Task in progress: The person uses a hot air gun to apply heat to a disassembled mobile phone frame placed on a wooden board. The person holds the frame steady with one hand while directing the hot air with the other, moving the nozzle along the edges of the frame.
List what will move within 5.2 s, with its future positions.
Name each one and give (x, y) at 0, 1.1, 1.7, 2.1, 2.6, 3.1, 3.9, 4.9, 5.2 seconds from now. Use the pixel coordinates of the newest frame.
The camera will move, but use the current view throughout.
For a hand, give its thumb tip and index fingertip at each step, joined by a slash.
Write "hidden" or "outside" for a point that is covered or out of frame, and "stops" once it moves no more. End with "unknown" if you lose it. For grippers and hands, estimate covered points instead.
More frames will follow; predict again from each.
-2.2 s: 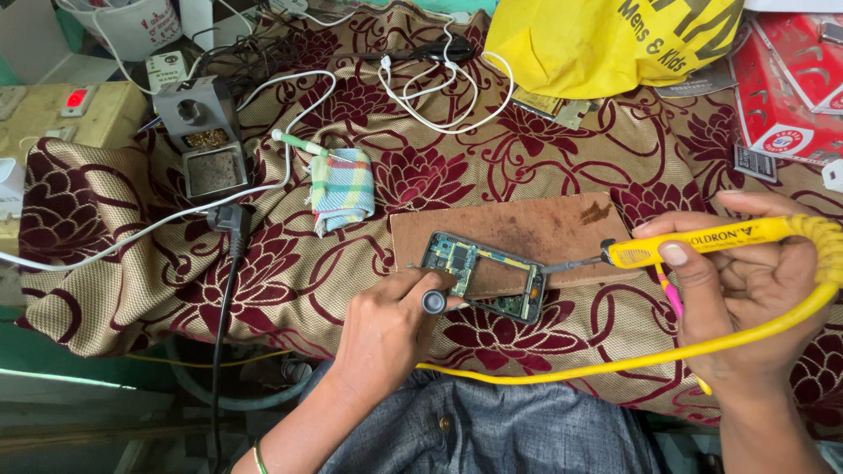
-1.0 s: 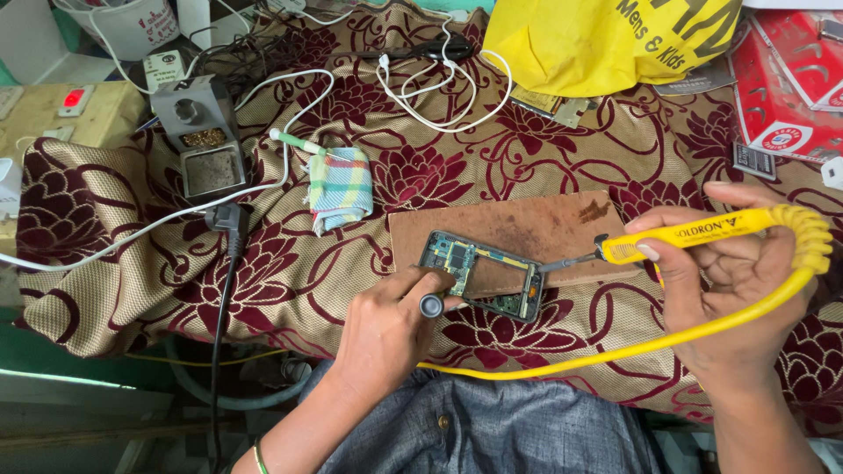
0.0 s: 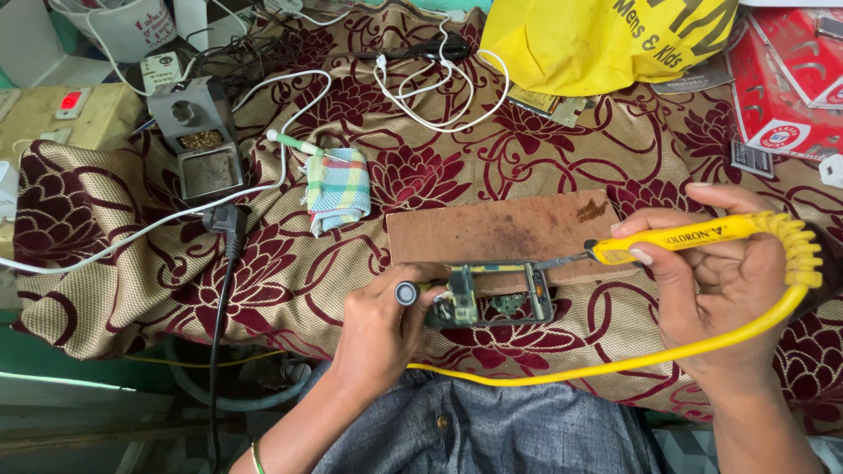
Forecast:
yellow soldering iron: (668, 240) (667, 243) (668, 243) (662, 249) (657, 250) (650, 247) (651, 245) (684, 222) (695, 221)
disassembled phone frame: (487, 294) (497, 305) (494, 303) (484, 290) (491, 301) (527, 320) (517, 320) (503, 299) (499, 297)
small screwdriver with round cap: (414, 291) (418, 287) (417, 282) (395, 274) (388, 273) (403, 275) (449, 315) (470, 344) (466, 342)
left hand: (440, 287)/(436, 280) (445, 290)/(438, 281) (439, 289)/(433, 280) (418, 270)/(420, 259) (418, 268)/(423, 256) (426, 280)/(435, 277) (470, 330)/(466, 317) (451, 330)/(462, 304) (449, 327)/(459, 302)
right hand: (650, 239)/(695, 200) (652, 242)/(699, 196) (651, 243)/(699, 197) (648, 248)/(691, 204) (643, 250)/(687, 208) (639, 247)/(680, 217) (642, 245)/(687, 213) (680, 217)/(738, 209) (694, 219)/(759, 213)

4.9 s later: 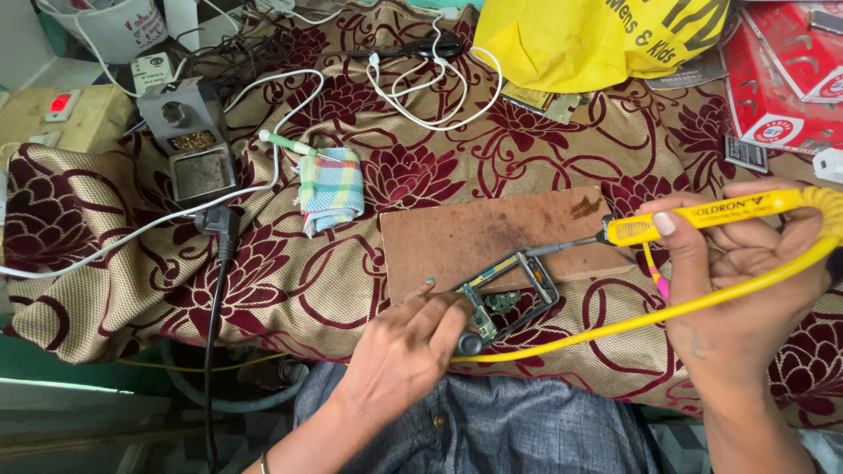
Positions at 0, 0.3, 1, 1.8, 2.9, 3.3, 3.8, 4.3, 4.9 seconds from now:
yellow soldering iron: (682, 219) (693, 217) (685, 222) (645, 232) (621, 244) (602, 260) (575, 290) (551, 314) (578, 290)
disassembled phone frame: (501, 298) (496, 295) (481, 286) (471, 279) (457, 219) (459, 225) (467, 239) (467, 241) (458, 231)
small screwdriver with round cap: (468, 342) (463, 341) (418, 310) (377, 259) (387, 268) (390, 270) (385, 269) (377, 265) (382, 273)
left hand: (448, 329)/(459, 302) (446, 326)/(456, 301) (436, 300)/(432, 281) (394, 258)/(398, 251) (402, 263)/(410, 247) (403, 265)/(411, 251) (392, 263)/(407, 244) (397, 260)/(404, 244) (390, 265)/(407, 248)
right hand: (678, 214)/(736, 205) (692, 216)/(758, 209) (684, 223)/(755, 221) (631, 226)/(693, 213) (620, 241)/(674, 229) (595, 258)/(643, 235) (570, 293)/(612, 271) (543, 316)/(575, 300) (569, 294)/(611, 268)

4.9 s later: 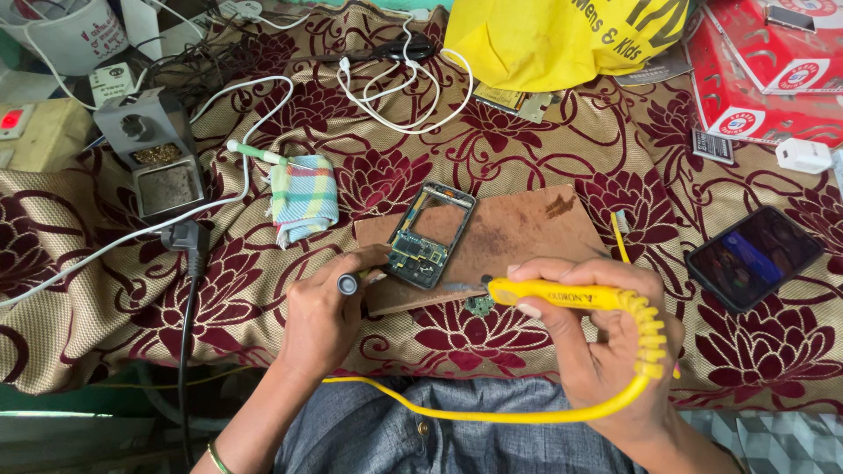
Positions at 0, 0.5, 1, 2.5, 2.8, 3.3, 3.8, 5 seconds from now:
yellow soldering iron: (547, 294) (562, 287) (544, 287) (599, 236) (590, 233) (607, 248) (601, 267) (539, 263)
disassembled phone frame: (431, 236) (428, 236) (428, 236) (429, 244) (429, 245) (439, 257) (446, 265) (453, 255)
small screwdriver with round cap: (354, 282) (353, 280) (354, 281) (356, 277) (357, 278) (353, 275) (345, 256) (374, 268)
left hand: (363, 272)/(378, 256) (369, 273)/(379, 258) (367, 269)/(381, 257) (370, 273)/(378, 261) (369, 272)/(378, 260) (367, 270)/(380, 255) (361, 253)/(375, 244) (389, 277)/(395, 266)
right hand: (538, 297)/(577, 270) (561, 288)/(611, 276) (539, 288)/(567, 282) (599, 230)/(647, 221) (588, 228)/(634, 221) (605, 246)/(646, 225) (599, 261)/(626, 240) (543, 267)/(581, 257)

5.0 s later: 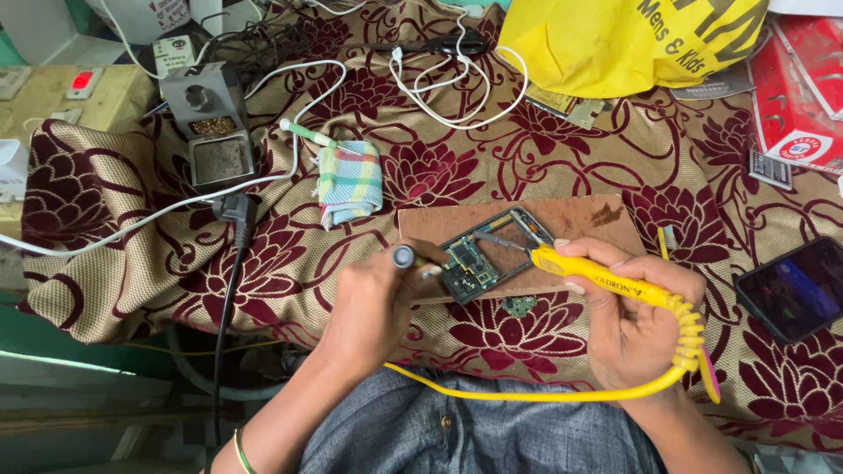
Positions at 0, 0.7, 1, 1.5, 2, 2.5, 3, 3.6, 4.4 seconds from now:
yellow soldering iron: (582, 269) (587, 275) (588, 273) (588, 272) (624, 266) (689, 256) (671, 255) (654, 261) (642, 269)
disassembled phone frame: (494, 253) (488, 263) stops
small screwdriver with round cap: (412, 259) (417, 268) (394, 256) (403, 262) (410, 269) (417, 274) (421, 275) (423, 277) (402, 263)
left hand: (426, 269)/(433, 259) (413, 278)/(431, 253) (404, 259)/(420, 241) (411, 265)/(428, 247) (413, 262)/(433, 250) (418, 271)/(435, 252) (418, 280)/(435, 254) (416, 280)/(437, 252) (410, 268)/(433, 248)
right hand: (586, 273)/(629, 267) (591, 279)/(636, 269) (593, 277)/(636, 270) (592, 277)/(636, 268) (625, 264)/(663, 257) (692, 246)/(749, 237) (665, 254)/(710, 244) (648, 259)/(690, 247) (637, 269)/(674, 247)

